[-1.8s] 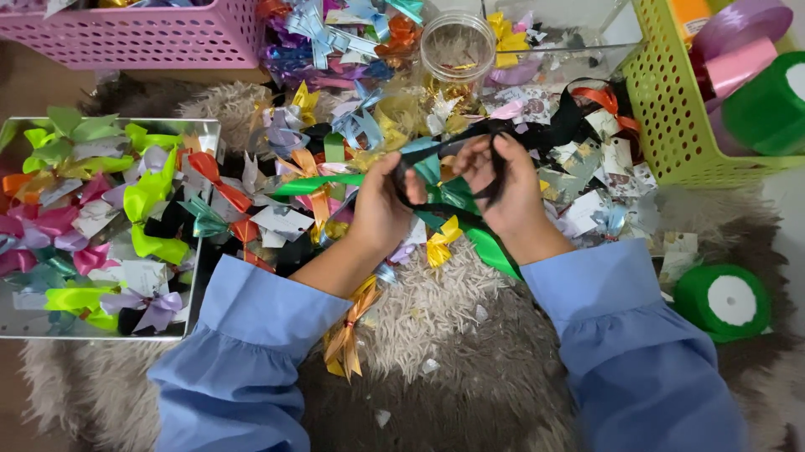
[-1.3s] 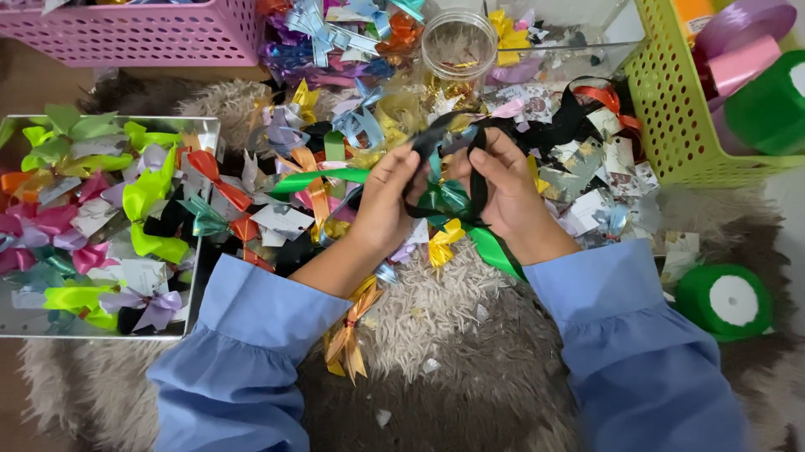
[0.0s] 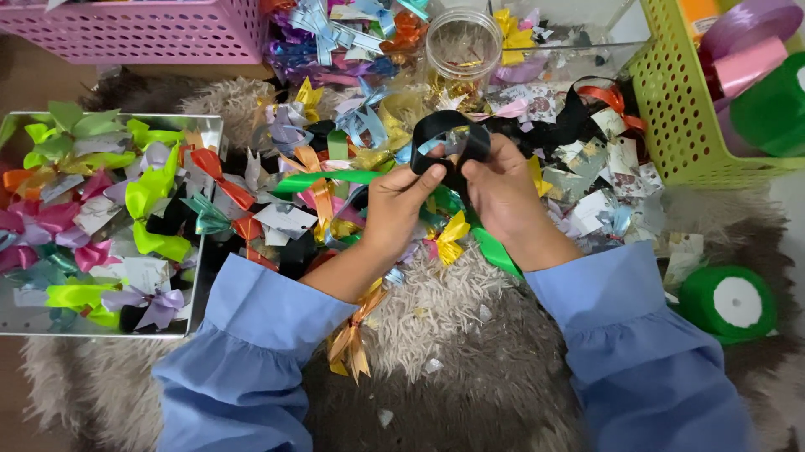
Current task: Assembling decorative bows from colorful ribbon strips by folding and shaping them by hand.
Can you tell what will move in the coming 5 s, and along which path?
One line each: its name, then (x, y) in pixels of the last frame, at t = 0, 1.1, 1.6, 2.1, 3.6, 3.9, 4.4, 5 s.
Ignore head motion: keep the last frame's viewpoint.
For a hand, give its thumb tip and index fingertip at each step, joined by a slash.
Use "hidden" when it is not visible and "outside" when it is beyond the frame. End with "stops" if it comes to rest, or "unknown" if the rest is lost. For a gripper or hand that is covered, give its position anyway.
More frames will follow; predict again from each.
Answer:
left hand: (443, 172)/(442, 164) (436, 163)/(431, 150) (435, 163)/(430, 150) (443, 170)/(421, 143) (440, 162)/(420, 147) (449, 164)/(430, 135) (448, 169)/(436, 144) (445, 166)/(432, 152)
right hand: (460, 162)/(473, 153) (448, 166)/(454, 163) (451, 163)/(456, 159) (449, 163)/(480, 123) (452, 165)/(460, 161) (447, 165)/(456, 157) (452, 163)/(455, 152) (452, 164)/(468, 150)

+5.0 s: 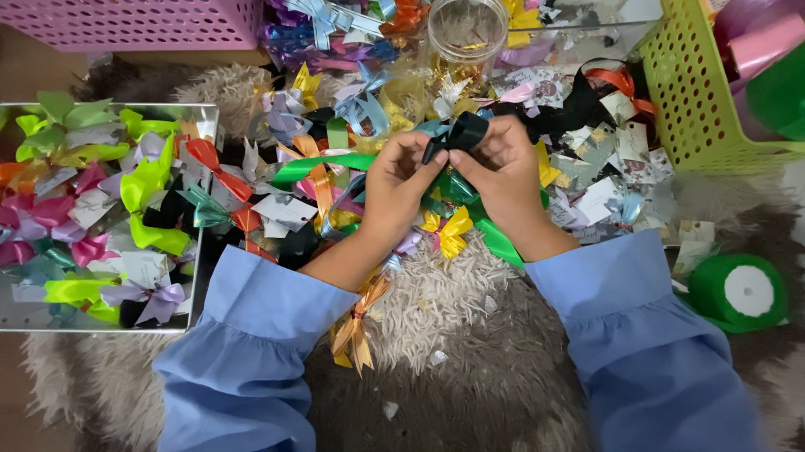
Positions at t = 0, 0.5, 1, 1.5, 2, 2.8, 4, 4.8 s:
left hand: (449, 155)/(435, 141) (446, 155)/(423, 132) (443, 149)/(431, 124) stops
right hand: (455, 154)/(472, 139) (451, 158)/(461, 133) (451, 157)/(470, 120) (454, 154)/(476, 118) (461, 143)/(478, 117) (516, 109)/(519, 75) (622, 166)/(611, 160) (621, 161)/(616, 137)

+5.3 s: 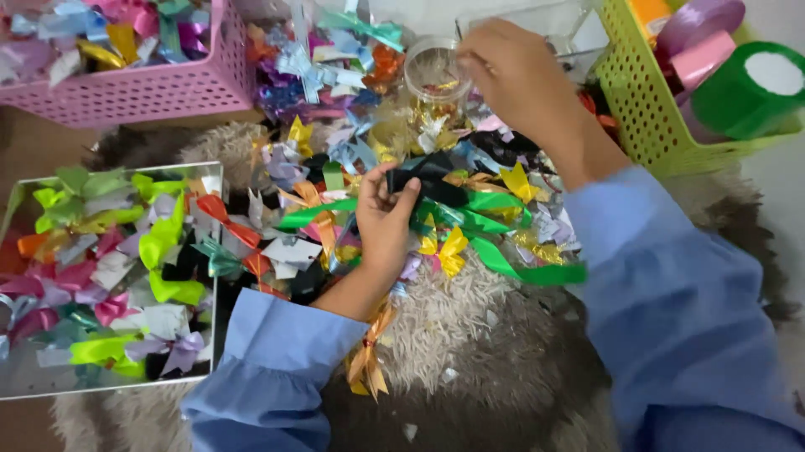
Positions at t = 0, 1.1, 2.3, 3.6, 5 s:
red twist tie: hidden (441, 63) (420, 169) (433, 190) hidden
right hand: (466, 62)/(461, 57) (450, 78)/(447, 66) (443, 201)/(439, 198) (444, 198)/(442, 198) (500, 185)/(484, 142)

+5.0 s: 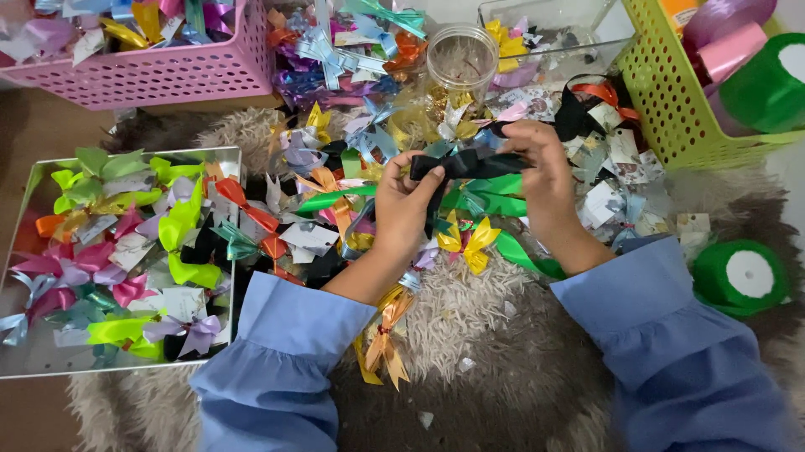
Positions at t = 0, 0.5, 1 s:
right hand: (530, 173)/(511, 130) (463, 189)/(476, 170) (472, 181)/(471, 188)

